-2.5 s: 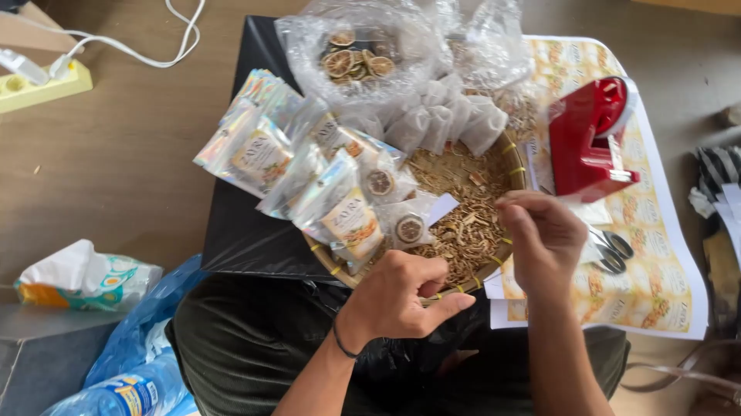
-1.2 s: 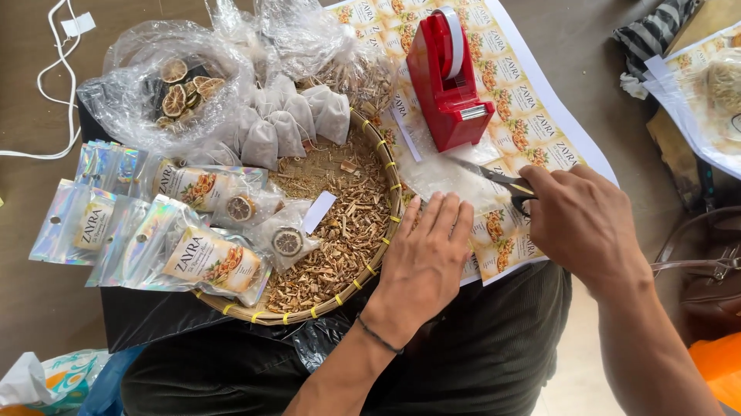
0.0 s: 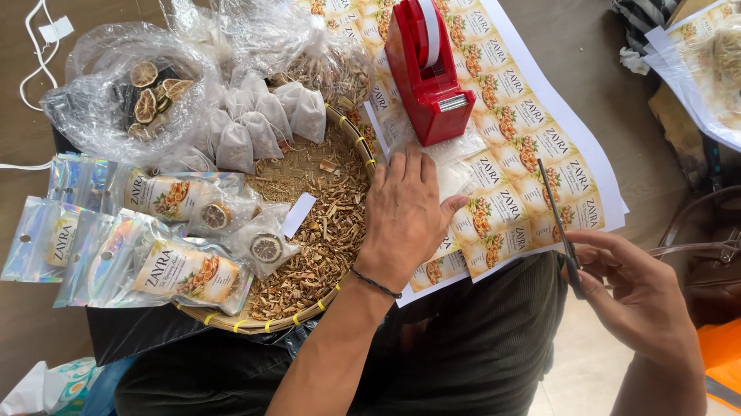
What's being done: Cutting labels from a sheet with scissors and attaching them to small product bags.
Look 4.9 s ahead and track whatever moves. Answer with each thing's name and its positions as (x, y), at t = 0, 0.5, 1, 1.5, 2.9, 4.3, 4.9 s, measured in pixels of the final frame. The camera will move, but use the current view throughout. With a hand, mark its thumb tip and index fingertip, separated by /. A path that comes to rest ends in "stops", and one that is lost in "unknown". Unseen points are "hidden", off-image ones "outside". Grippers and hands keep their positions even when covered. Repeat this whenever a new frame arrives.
black-handled scissors: (564, 237) (563, 252) (528, 303) (513, 321) (593, 330) (580, 297) (580, 295)
single ZAYRA label: (496, 245) (496, 245) (496, 245) (496, 245) (518, 240) stops
sheet of printed ZAYRA labels: (492, 133) (492, 133) (492, 133) (492, 133) (497, 146) (496, 151) (495, 152)
left hand: (467, 196)/(422, 162) (462, 197)/(435, 159) (441, 301)/(451, 276) (440, 258)/(440, 239) (510, 254)/(511, 259) (524, 261)/(525, 265) (525, 262)/(523, 266)
right hand: (574, 285)/(567, 237) (571, 299)/(564, 254) (537, 349)/(517, 308) (531, 352)/(507, 327) (635, 376)/(586, 347) (594, 329)/(571, 300) (596, 329)/(573, 299)

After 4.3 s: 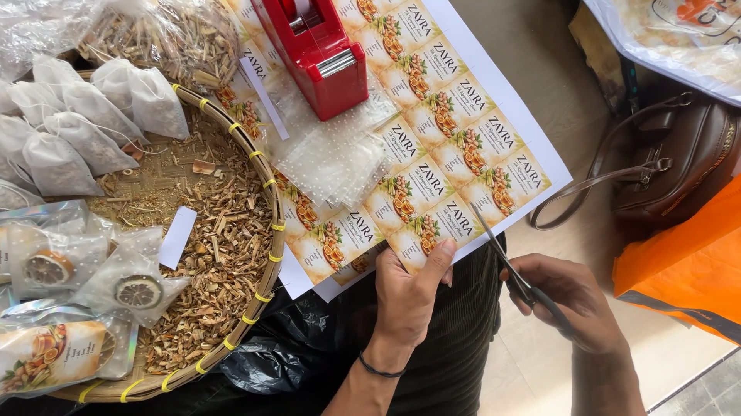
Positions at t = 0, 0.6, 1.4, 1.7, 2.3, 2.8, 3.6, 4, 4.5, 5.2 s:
black-handled scissors: (513, 272) (512, 269) (511, 267) (511, 265) (508, 264) (506, 260) (503, 253) (503, 249) (501, 248) (583, 243)
left hand: (447, 246)/(449, 251) (448, 247)/(448, 252) (448, 245)/(448, 251) (450, 244)/(449, 253) (450, 244)/(449, 256) (451, 245)/(450, 260) (452, 246)/(450, 255) (451, 246)/(450, 255) (451, 245)/(449, 254) (451, 277)/(441, 241)
right hand: (530, 308)/(504, 275) (532, 307)/(506, 275) (530, 305)/(506, 274) (526, 305)/(508, 273) (528, 302)/(508, 270) (524, 294)/(506, 264) (524, 286)/(505, 257) (518, 279)/(502, 251) (519, 276)/(502, 249) (626, 284)/(578, 254)

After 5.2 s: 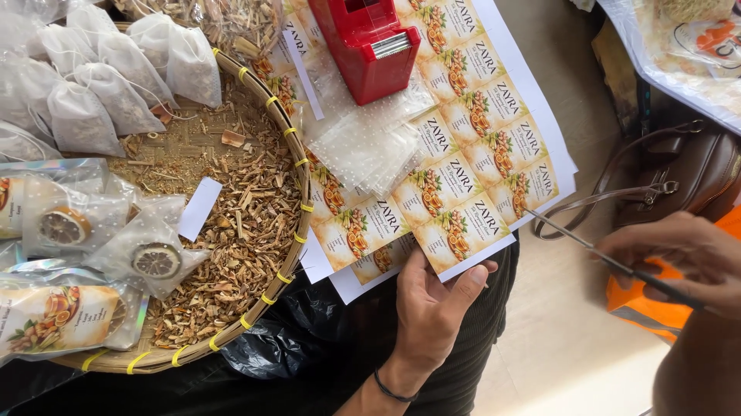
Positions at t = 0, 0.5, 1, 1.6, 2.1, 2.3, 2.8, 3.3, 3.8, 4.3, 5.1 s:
black-handled scissors: (602, 254) (581, 188) (552, 170) (535, 173) (533, 173) (533, 173) (530, 172) stops
left hand: (480, 277)/(469, 240) (467, 258)/(472, 237) (472, 259)/(479, 244) stops
right hand: (643, 298)/(595, 265) (643, 182)/(587, 192) (593, 161)/(557, 161) (579, 145)/(547, 165) (577, 146)/(546, 172) (581, 142)/(547, 172) (578, 147)/(546, 172) (576, 140)/(543, 170) (581, 139)/(542, 170) (577, 142)/(543, 172) (573, 141)/(540, 171)

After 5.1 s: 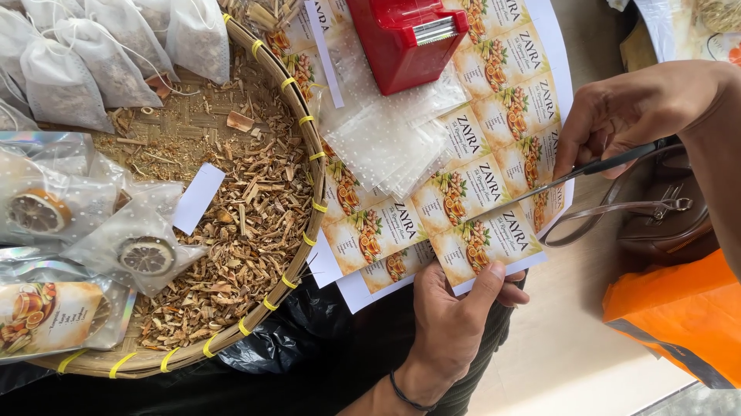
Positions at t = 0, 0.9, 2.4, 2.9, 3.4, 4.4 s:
black-handled scissors: (560, 180) (555, 184) (548, 190) stops
single ZAYRA label: (484, 245) (484, 245) (498, 246) stops
sheet of printed ZAYRA labels: (465, 98) (465, 100) (479, 102) stops
left hand: (498, 272)/(509, 263) (498, 272)/(509, 263) (511, 270)/(515, 253) (514, 272)/(518, 254) stops
right hand: (616, 154)/(574, 183) (606, 159)/(560, 182) (594, 167)/(553, 183) (584, 176)/(553, 188) (587, 176)/(553, 188) (584, 185)/(548, 202)

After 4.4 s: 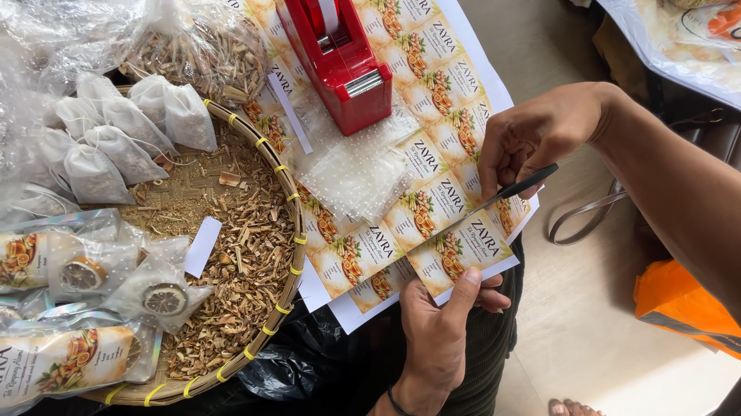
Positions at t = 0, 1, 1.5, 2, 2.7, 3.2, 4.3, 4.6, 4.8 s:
black-handled scissors: (487, 202) (482, 208) (501, 192) (370, 231) (294, 234) (214, 252) (309, 216) (314, 219) (340, 229)
single ZAYRA label: (460, 255) (459, 256) (449, 296) (248, 367) (166, 375) (140, 364) (124, 342) (142, 325) (128, 328)
sheet of printed ZAYRA labels: (417, 132) (421, 132) (402, 110) stops
left hand: (474, 274)/(478, 260) (474, 276)/(480, 263) (460, 318)/(473, 291) (256, 396)/(269, 397) (198, 406)/(189, 382) (158, 403)/(155, 369) (105, 339)/(133, 346) (125, 324)/(145, 327) (115, 327)/(134, 331)
right hand: (526, 188)/(499, 207) (519, 194)/(495, 212) (557, 173)/(504, 194) (412, 256)/(385, 223) (323, 267)/(322, 251) (180, 358)/(179, 357) (321, 267)/(349, 222) (343, 271)/(353, 228) (374, 276)/(360, 221)

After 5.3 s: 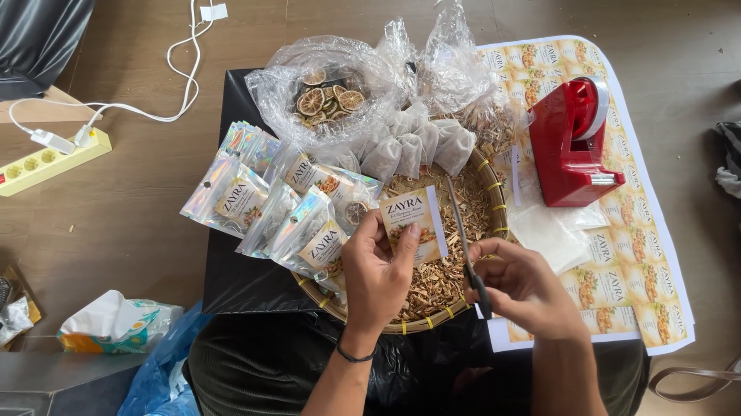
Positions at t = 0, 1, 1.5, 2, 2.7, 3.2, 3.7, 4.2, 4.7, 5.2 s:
black-handled scissors: (465, 254) (437, 263) (432, 260) (431, 255) stops
single ZAYRA label: (413, 225) (380, 197) (382, 200) (381, 196) (378, 196) (380, 196) (383, 197) (385, 197) stops
left hand: (415, 227)/(417, 223) (390, 201)/(372, 188) (393, 202)/(374, 190) (396, 207)/(369, 179) (395, 210)/(365, 182) (397, 211)/(365, 183) (398, 214)/(368, 186) (402, 215)/(372, 185) stops
right hand: (475, 293)/(463, 259) (447, 309)/(437, 271) (442, 304)/(435, 268) (439, 297)/(434, 265) (436, 296)/(432, 262) (434, 294)/(431, 261) (435, 291)/(432, 260) stops

